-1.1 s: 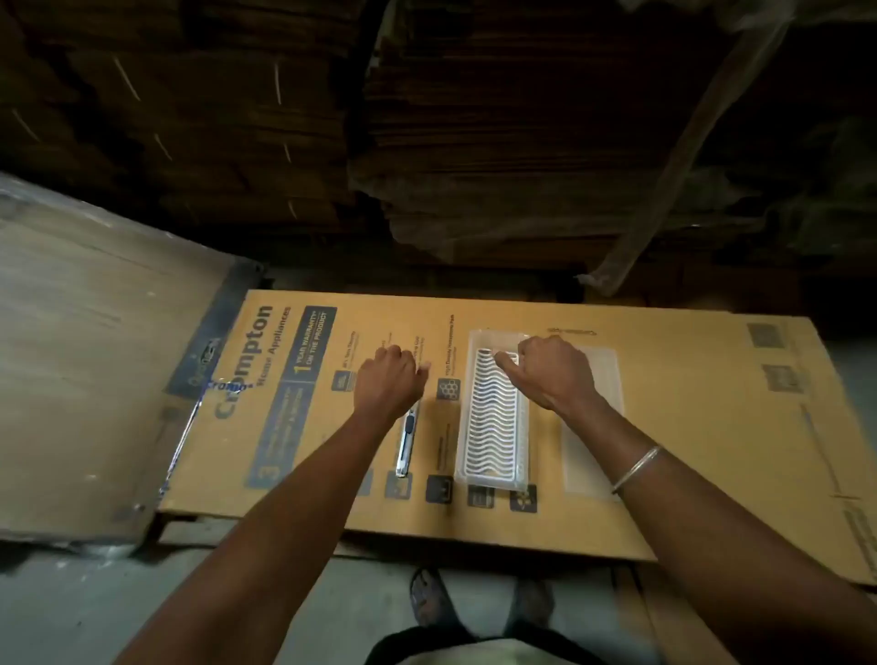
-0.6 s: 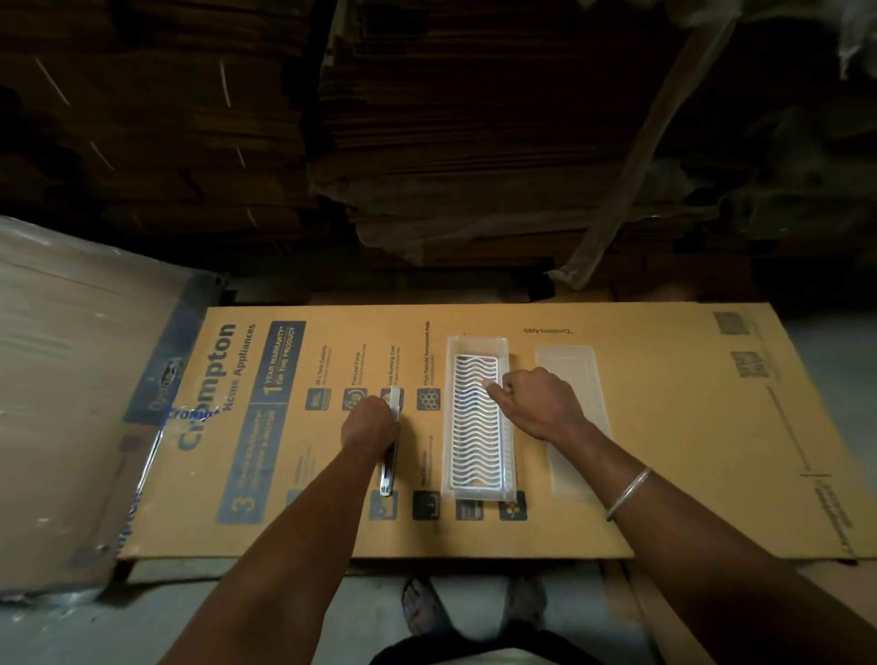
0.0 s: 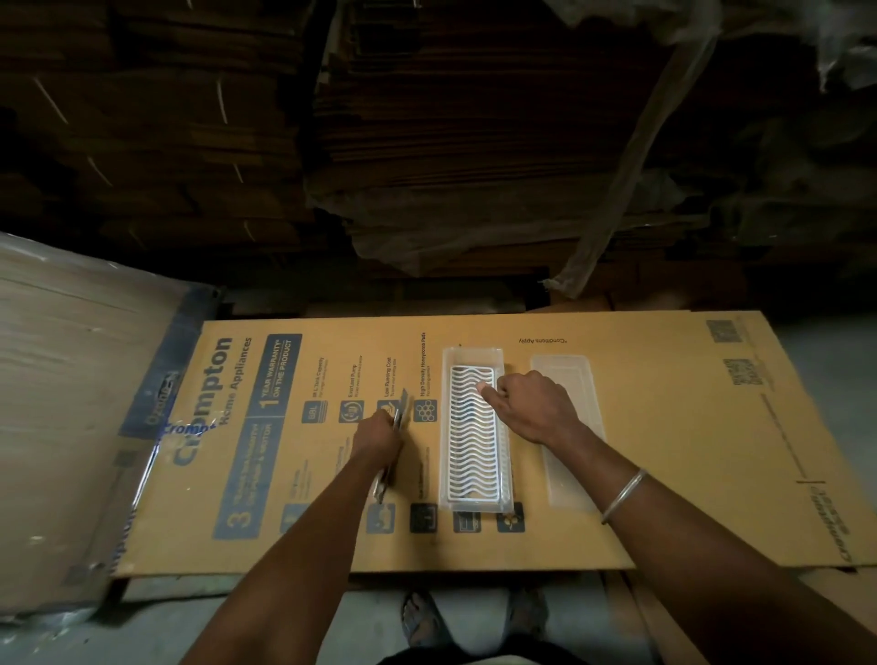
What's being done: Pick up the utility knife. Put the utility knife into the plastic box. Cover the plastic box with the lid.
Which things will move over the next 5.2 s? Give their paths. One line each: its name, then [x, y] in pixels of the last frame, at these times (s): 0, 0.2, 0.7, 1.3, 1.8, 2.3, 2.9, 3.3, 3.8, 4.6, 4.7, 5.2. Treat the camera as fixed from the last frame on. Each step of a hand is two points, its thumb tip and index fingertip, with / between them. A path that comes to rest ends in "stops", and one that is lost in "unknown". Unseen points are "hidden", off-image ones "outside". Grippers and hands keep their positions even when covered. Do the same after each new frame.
silver and black utility knife: [392, 444] [404, 414] [409, 373] [433, 384] [471, 428] [473, 431] stops
translucent plastic lid: [570, 428] [570, 428] [570, 428] [570, 428] [570, 428] [570, 428] [570, 428] [574, 431] [507, 409] [475, 425] stops
left hand: [397, 434]/[390, 433] [410, 402]/[396, 400] [422, 376]/[410, 346] [435, 368]/[435, 351] [465, 421]/[472, 413] [462, 415]/[470, 413] [465, 415]/[474, 405] [441, 423]/[437, 409] [437, 431]/[436, 439] [450, 506]/[439, 481] [451, 505]/[440, 480] [457, 501]/[438, 492]
right hand: [482, 382]/[511, 407] [482, 374]/[508, 401] [480, 357]/[501, 384] [488, 359]/[507, 386] [536, 383]/[557, 411] [552, 396]/[570, 418] [540, 444]/[577, 409] [539, 442]/[588, 398] [467, 423]/[513, 370] [434, 437]/[481, 382] [434, 436]/[482, 380] [456, 428]/[482, 366]

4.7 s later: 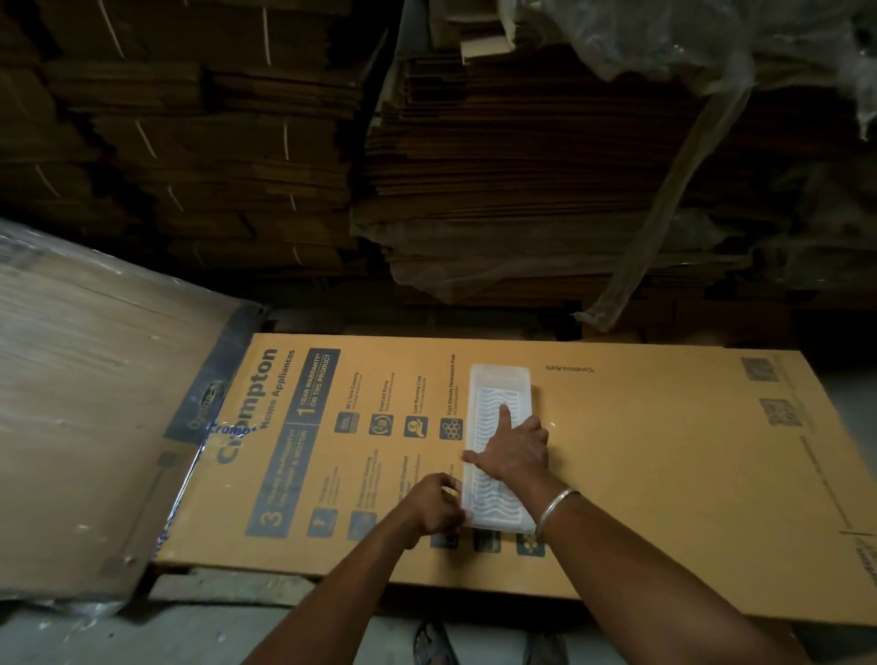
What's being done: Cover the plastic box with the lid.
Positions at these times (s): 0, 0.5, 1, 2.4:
left hand: [471, 522]/[461, 498] [477, 519]/[459, 509] [472, 517]/[460, 505] [487, 505]/[466, 443]
right hand: [458, 453]/[507, 403] [480, 447]/[508, 389] [486, 449]/[516, 368] [496, 451]/[518, 376]

